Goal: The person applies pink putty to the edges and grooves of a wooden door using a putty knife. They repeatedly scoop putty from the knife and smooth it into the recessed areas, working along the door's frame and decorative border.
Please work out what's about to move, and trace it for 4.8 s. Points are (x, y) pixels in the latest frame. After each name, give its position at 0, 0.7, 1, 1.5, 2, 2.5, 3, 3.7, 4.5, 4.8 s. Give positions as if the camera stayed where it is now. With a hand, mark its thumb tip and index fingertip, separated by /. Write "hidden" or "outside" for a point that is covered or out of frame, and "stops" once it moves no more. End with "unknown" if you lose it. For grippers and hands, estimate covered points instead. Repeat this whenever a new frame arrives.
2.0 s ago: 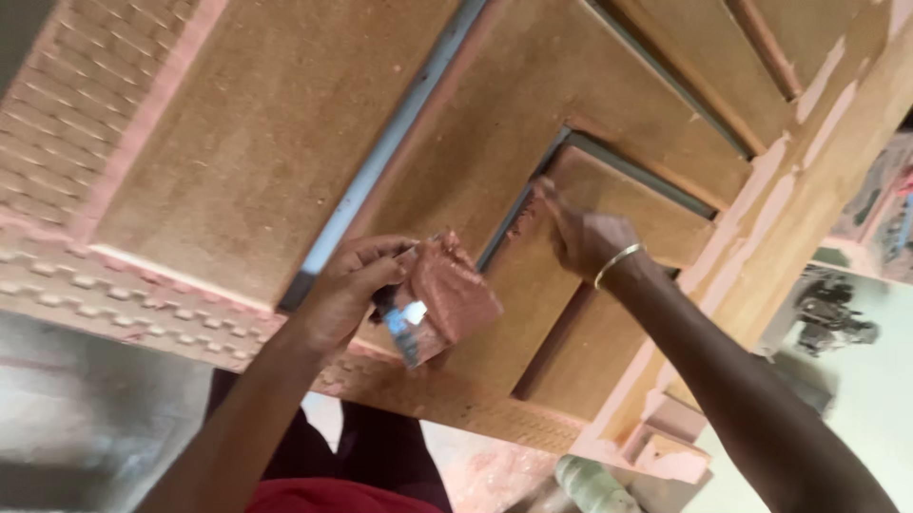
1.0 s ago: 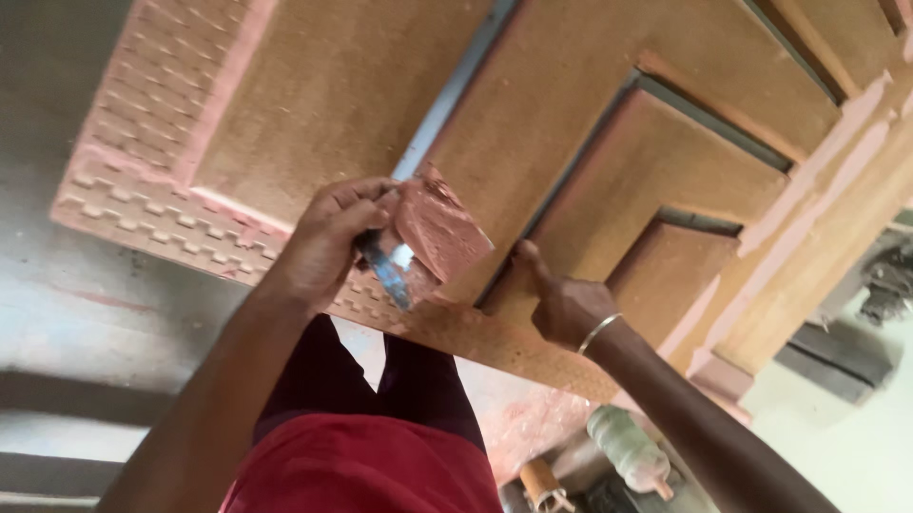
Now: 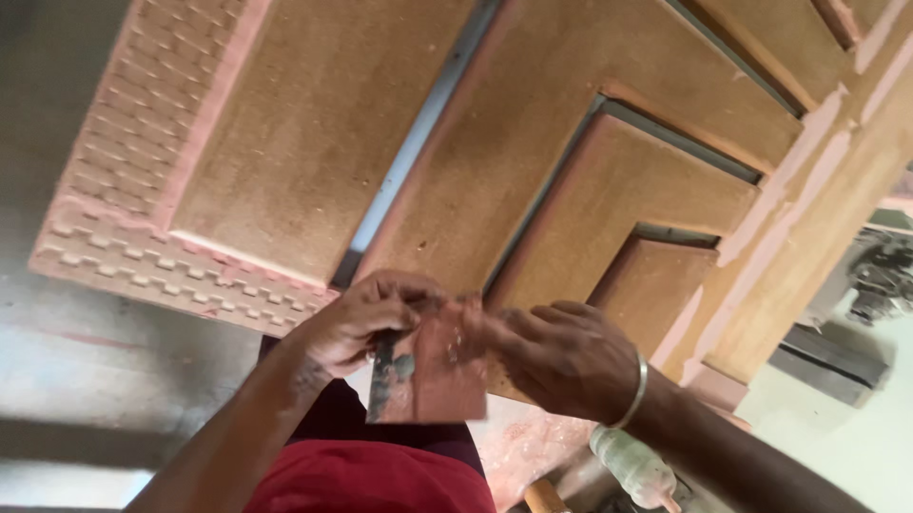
flat metal putty knife with pink putty: (428, 362) (440, 332) (527, 333) (630, 322) (655, 313) (627, 231) (648, 206) (548, 284) (541, 390) (568, 329)
left hand: (419, 317)/(445, 314) (420, 292)/(441, 286) (517, 289)/(537, 281) (628, 276)/(639, 275) (657, 281)/(667, 284) (619, 196)/(626, 201) (636, 169)/(647, 175) (553, 249)/(563, 269) (548, 353)/(558, 355) (577, 294)/(587, 297)
right hand: (501, 352)/(464, 316) (514, 350)/(490, 281) (616, 346)/(607, 282) (691, 357)/(698, 296) (701, 322)/(698, 275) (684, 304)/(693, 259) (725, 202)/(750, 184) (613, 324)/(632, 260) (538, 507)/(564, 451) (527, 399)/(538, 363)

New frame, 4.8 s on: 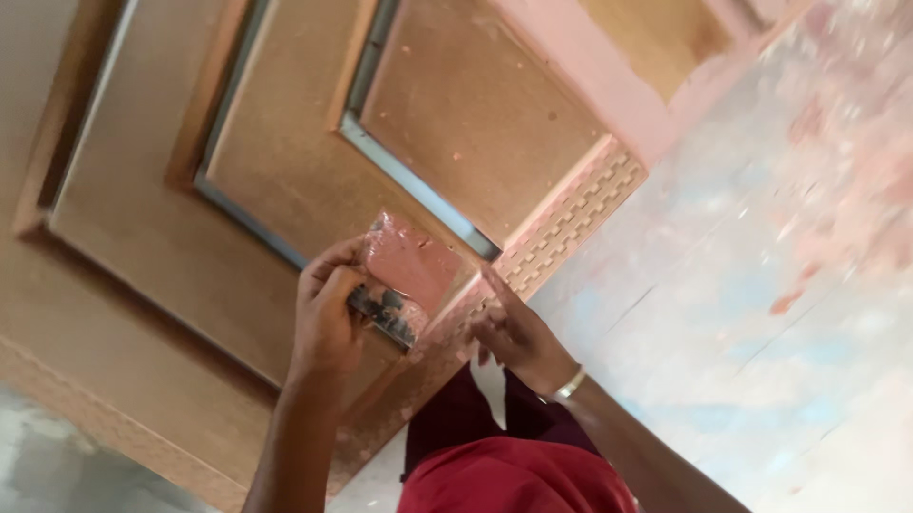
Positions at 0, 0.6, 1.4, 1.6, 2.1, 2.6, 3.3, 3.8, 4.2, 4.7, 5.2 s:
flat metal putty knife with pink putty: (405, 279) (346, 221) (371, 220) (381, 228) (400, 222) (385, 230) (402, 305) (346, 255) (345, 317) (351, 316) (353, 309)
left hand: (360, 270)/(374, 251) (304, 202)/(332, 179) (333, 199)/(361, 179) (337, 203)/(356, 180) (358, 198)/(380, 177) (341, 206)/(363, 185) (371, 267)/(395, 268) (309, 234)/(330, 216) (320, 286)/(343, 277) (326, 279)/(352, 270) (328, 278)/(356, 271)
right hand: (477, 335)/(478, 280) (440, 303)/(487, 258) (440, 303)/(468, 256) (436, 291)/(460, 230) (471, 278)/(467, 231) (473, 290)/(480, 236) (473, 291)/(455, 242) (446, 284)/(457, 235) (424, 325)/(414, 247) (442, 290)/(456, 235) (450, 281)/(464, 230)

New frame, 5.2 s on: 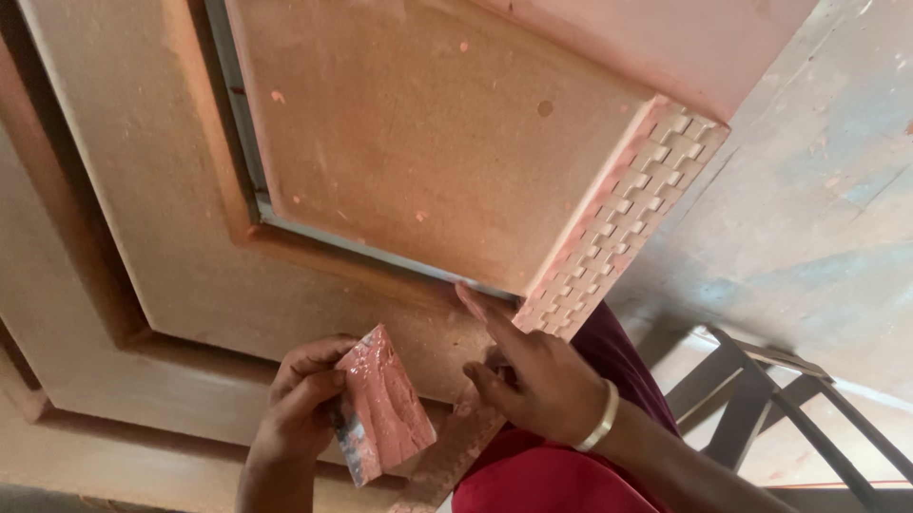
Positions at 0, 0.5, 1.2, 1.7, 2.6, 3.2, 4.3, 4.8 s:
flat metal putty knife with pink putty: (377, 406) (385, 408) (378, 387) (267, 394) (235, 433) (324, 470) (256, 331) (252, 349)
left hand: (336, 380)/(364, 356) (341, 380)/(368, 354) (334, 370)/(355, 343) (219, 398)/(240, 349) (197, 440)/(212, 389) (288, 448)/(318, 424) (179, 344)/(184, 289) (181, 361)/(199, 303)
right hand: (470, 371)/(470, 287) (490, 360)/(464, 284) (485, 424)/(430, 399) (341, 337)/(389, 247) (234, 318)/(275, 214) (421, 459)/(299, 471) (183, 78)/(245, 4) (159, 117)/(237, 6)

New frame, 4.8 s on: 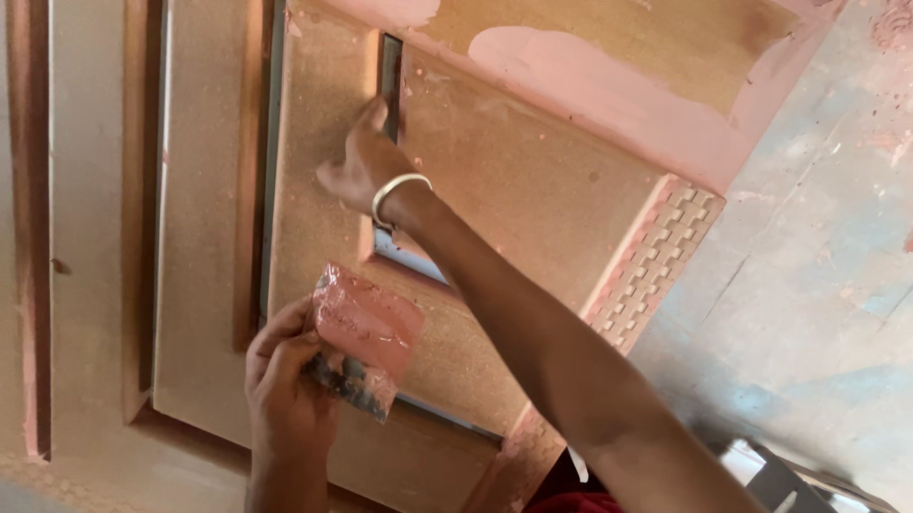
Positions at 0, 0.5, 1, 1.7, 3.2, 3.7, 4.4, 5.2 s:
flat metal putty knife with pink putty: (361, 341) (360, 429) outside outside (171, 494) (116, 333) (77, 333) (30, 248)
left hand: (311, 341)/(331, 299) (313, 434)/(331, 388) outside outside (135, 480)/(167, 457) (98, 297)/(121, 292) (37, 294)/(86, 282) outside/(41, 201)
right hand: (323, 176)/(382, 117) (326, 155)/(372, 94) outside outside outside (138, 150)/(167, 116) (157, 24)/outside (137, 95)/(163, 59)

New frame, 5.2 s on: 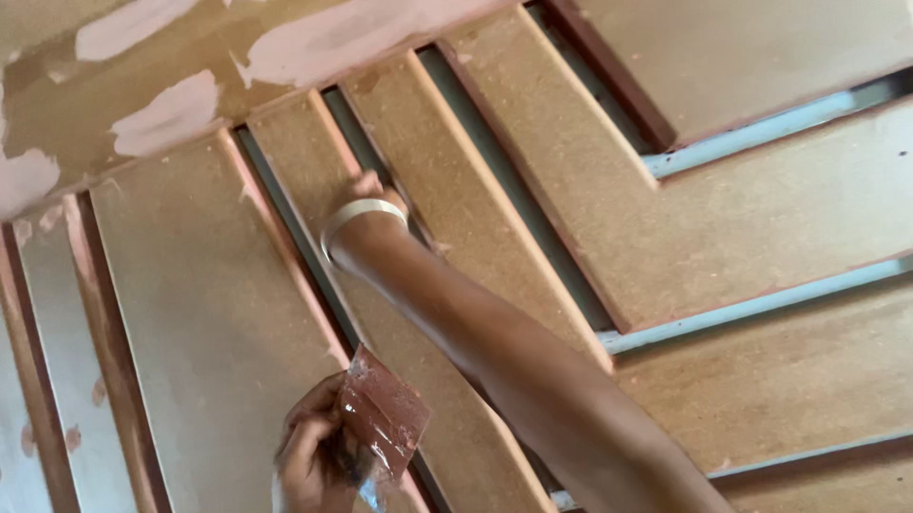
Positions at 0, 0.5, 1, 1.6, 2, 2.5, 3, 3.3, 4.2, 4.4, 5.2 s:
flat metal putty knife with pink putty: (379, 423) (368, 434) (339, 456) outside outside outside outside outside outside outside outside
left hand: (329, 425)/(359, 380) (312, 417)/(345, 377) (289, 448)/(313, 402) outside/(361, 498) outside outside outside outside outside outside outside
right hand: (358, 250)/(354, 212) (293, 130)/(315, 100) (416, 365)/(426, 308) (440, 372)/(452, 297) outside/(530, 442) outside outside/(573, 493) outside outside outside outside

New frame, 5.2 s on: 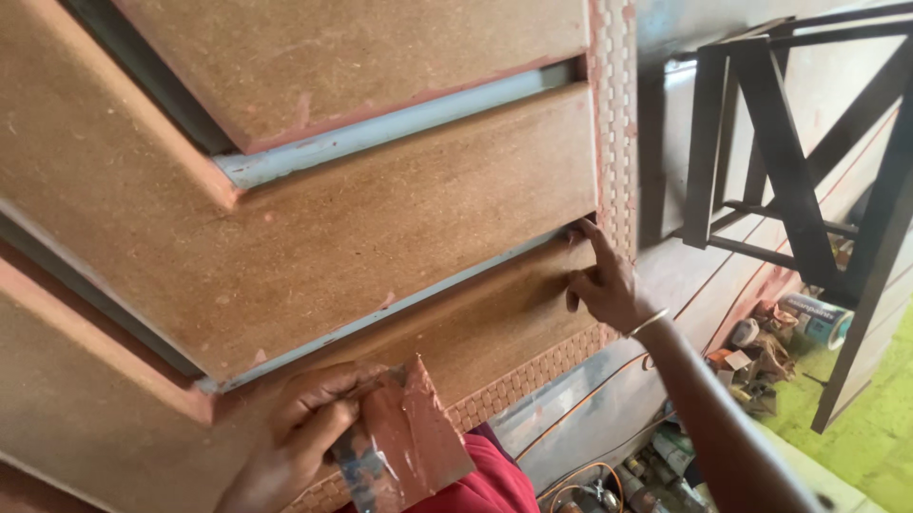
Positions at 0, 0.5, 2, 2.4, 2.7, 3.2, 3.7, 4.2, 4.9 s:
flat metal putty knife with pink putty: (398, 443) (384, 419) (248, 463) (177, 503) (136, 508) outside outside outside outside
left hand: (352, 401)/(382, 369) (333, 390)/(371, 356) (180, 453)/(233, 407) (108, 483)/(168, 439) (68, 496)/(133, 461) (61, 511)/(118, 477) (174, 510)/(212, 470) outside/(306, 505) outside
right hand: (581, 278)/(581, 219) (576, 285)/(571, 228) (451, 359)/(469, 277) (314, 447)/(314, 352) (357, 406)/(370, 322) (344, 415)/(355, 330) outside/(220, 473) outside outside

